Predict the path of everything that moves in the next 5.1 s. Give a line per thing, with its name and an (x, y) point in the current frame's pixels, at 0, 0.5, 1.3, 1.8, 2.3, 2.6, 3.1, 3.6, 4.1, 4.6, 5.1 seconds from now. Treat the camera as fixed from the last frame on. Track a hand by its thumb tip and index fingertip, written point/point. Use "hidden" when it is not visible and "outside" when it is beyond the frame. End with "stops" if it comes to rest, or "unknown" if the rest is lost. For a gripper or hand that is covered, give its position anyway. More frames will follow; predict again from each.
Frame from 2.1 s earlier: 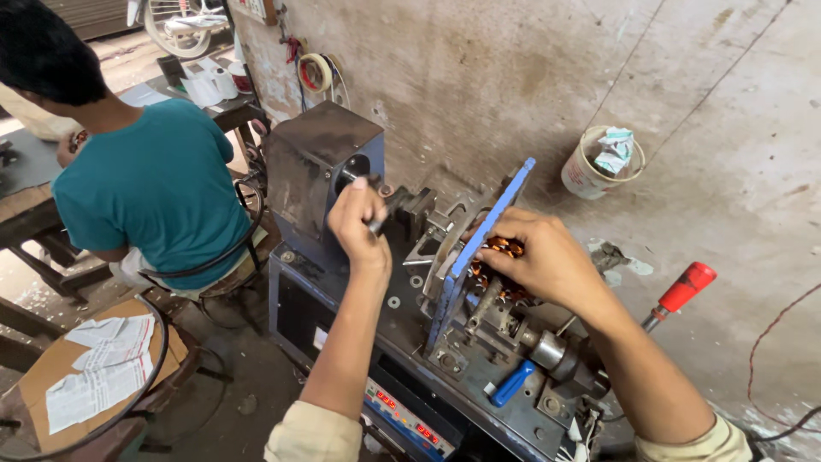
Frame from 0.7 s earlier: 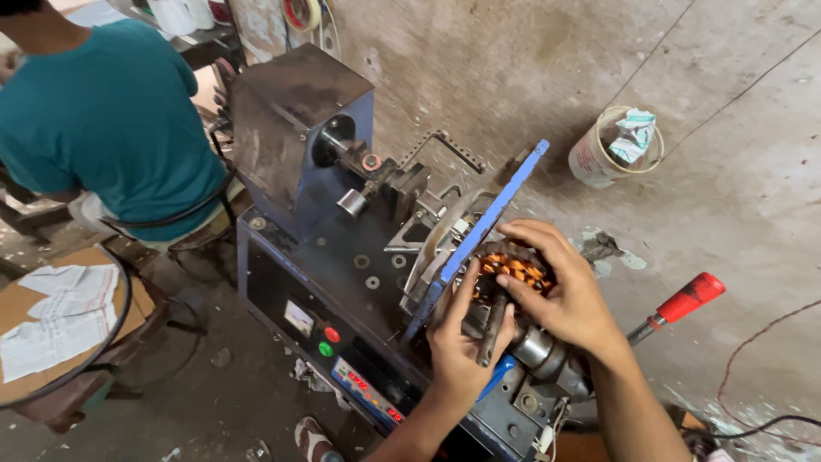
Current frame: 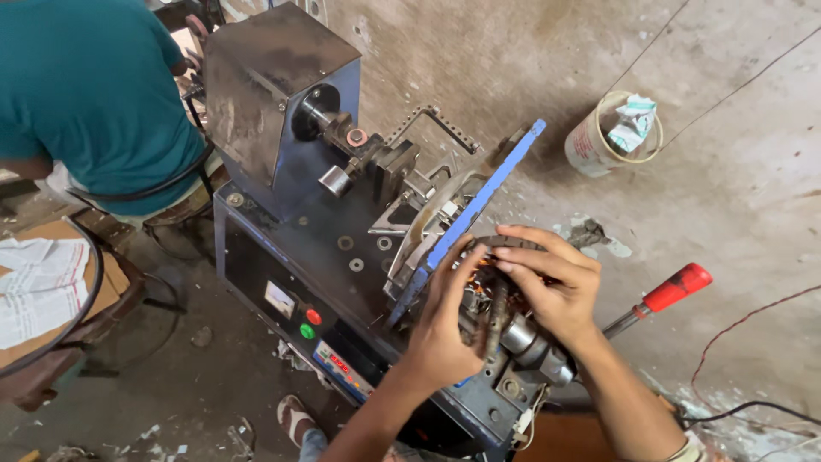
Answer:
copper-wound stator with shaft: (508, 272) (525, 263) (502, 231) (496, 222) (505, 216) (504, 225) (496, 237) (498, 236) (499, 221) (498, 228) (494, 228)
left hand: (493, 309)/(475, 243) (500, 252)/(515, 228) (451, 210)/(457, 188) (452, 201)/(454, 182) (456, 215)/(462, 188) (438, 353)/(451, 336) (344, 390)/(325, 348) (388, 346)/(397, 329) (463, 203)/(469, 178) (471, 217)/(470, 193) (466, 219)/(462, 196)
right hand: (506, 262)/(504, 248) (525, 246)/(522, 230) (489, 209)/(486, 194) (481, 203)/(478, 188) (475, 192)/(481, 174) (482, 190)/(491, 174) (474, 204)/(477, 185) (475, 205)/(476, 186) (473, 201)/(477, 183) (474, 206)/(475, 187) (472, 208)/(470, 186)

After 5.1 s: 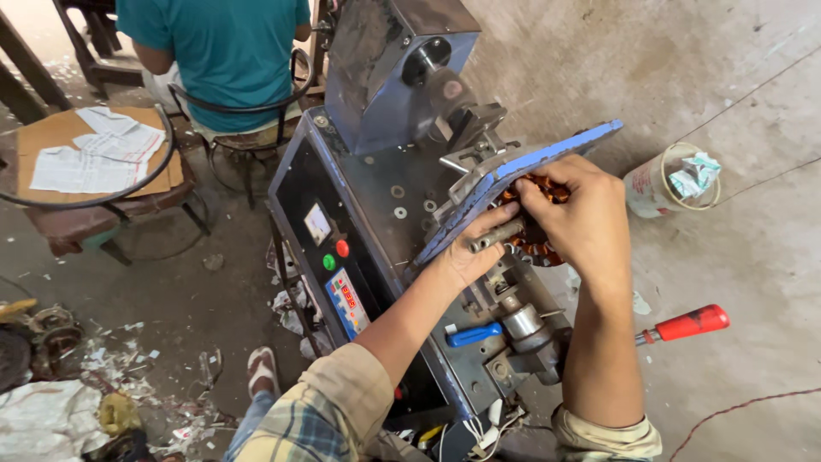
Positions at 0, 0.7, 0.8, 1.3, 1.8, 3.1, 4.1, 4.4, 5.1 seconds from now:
copper-wound stator with shaft: (534, 221) (523, 219) (525, 222) (540, 227) (548, 230) (528, 234) (515, 223) stops
left hand: (509, 211)/(512, 192) (503, 204)/(508, 186) (505, 207)/(510, 192) (495, 216)/(512, 195) (487, 220)/(513, 206) (510, 229)/(518, 212) unknown
right hand: (524, 185)/(529, 167) (519, 184)/(526, 164) (522, 184)/(529, 166) (526, 186)/(532, 162) (533, 198)/(537, 174) (521, 200)/(525, 184) (506, 206)/(506, 178) stops

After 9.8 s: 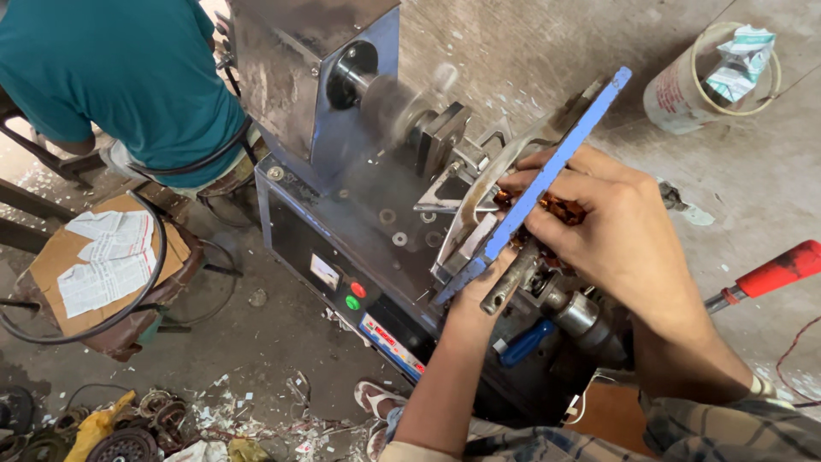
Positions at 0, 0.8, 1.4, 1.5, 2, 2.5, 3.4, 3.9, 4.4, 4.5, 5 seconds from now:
metal winding arm with counterweight: (391, 108) (391, 108) (391, 108) (391, 108) (391, 108) (391, 108) (396, 126) (399, 114) (388, 128) stops
right hand: (521, 210)/(513, 176) (522, 213)/(512, 176) (522, 213)/(512, 176) (519, 212)/(511, 175) (521, 212)/(509, 177) (520, 216)/(505, 188) (519, 208)/(505, 177) (522, 211)/(509, 178) (523, 197)/(511, 170) stops

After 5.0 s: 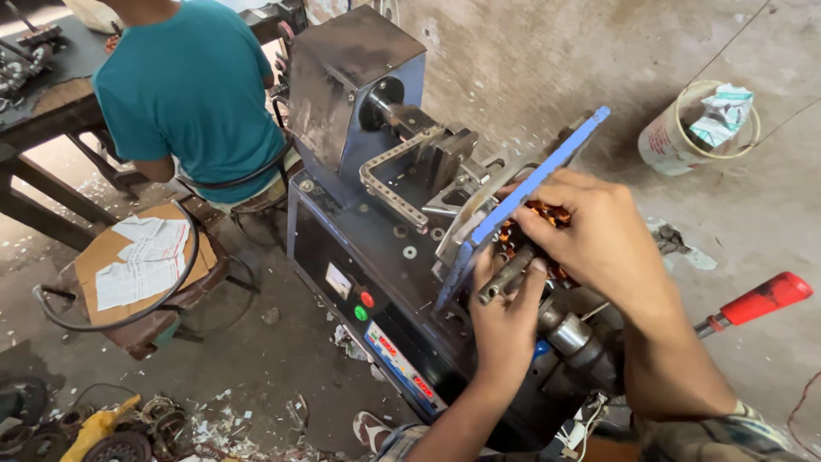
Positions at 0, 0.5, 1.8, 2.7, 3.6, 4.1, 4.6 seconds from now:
copper-wound stator with shaft: (536, 236) (555, 258) (570, 241) (571, 228) (566, 231) (558, 237) (554, 241)
left hand: (538, 271)/(502, 235) (544, 283)/(517, 233) (494, 258)/(520, 210) (518, 214)/(519, 199) (515, 246)/(534, 212) (374, 324)/(364, 311) (379, 346)/(361, 315)
right hand: (521, 214)/(515, 190) (544, 259)/(566, 213) (561, 226)/(564, 194) (551, 212)/(556, 187) (538, 215)/(538, 181) (541, 216)/(526, 184) (531, 217)/(518, 183)

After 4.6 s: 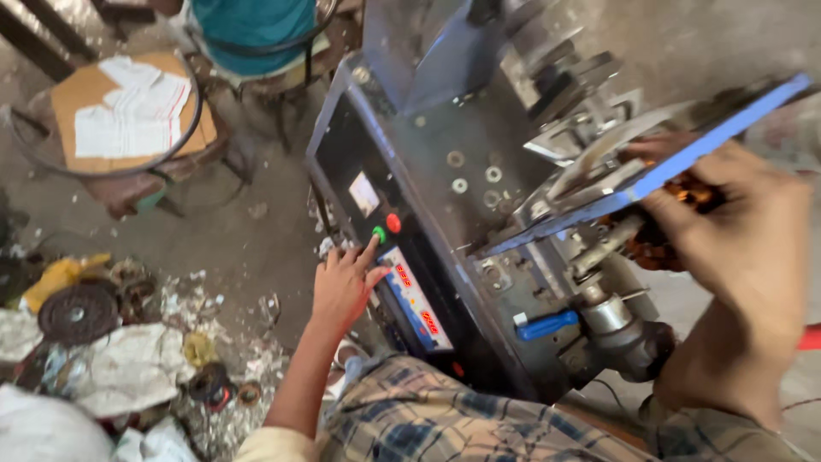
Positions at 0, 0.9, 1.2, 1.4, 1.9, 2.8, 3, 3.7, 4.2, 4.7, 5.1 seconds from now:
copper-wound stator with shaft: (654, 221) (626, 218) stops
left hand: (386, 272)/(374, 236) (583, 241)/(577, 243) (581, 175)/(617, 173) (569, 183)/(605, 178) (566, 192)/(599, 182) (571, 199)/(599, 181) (570, 202)/(596, 180) (572, 209)/(593, 179) (579, 209)/(595, 180) stops
right hand: (636, 187)/(640, 144) (628, 195)/(635, 152) (627, 197)/(632, 152) (626, 198)/(633, 152) (625, 194)/(627, 152) (622, 196)/(625, 153) stops

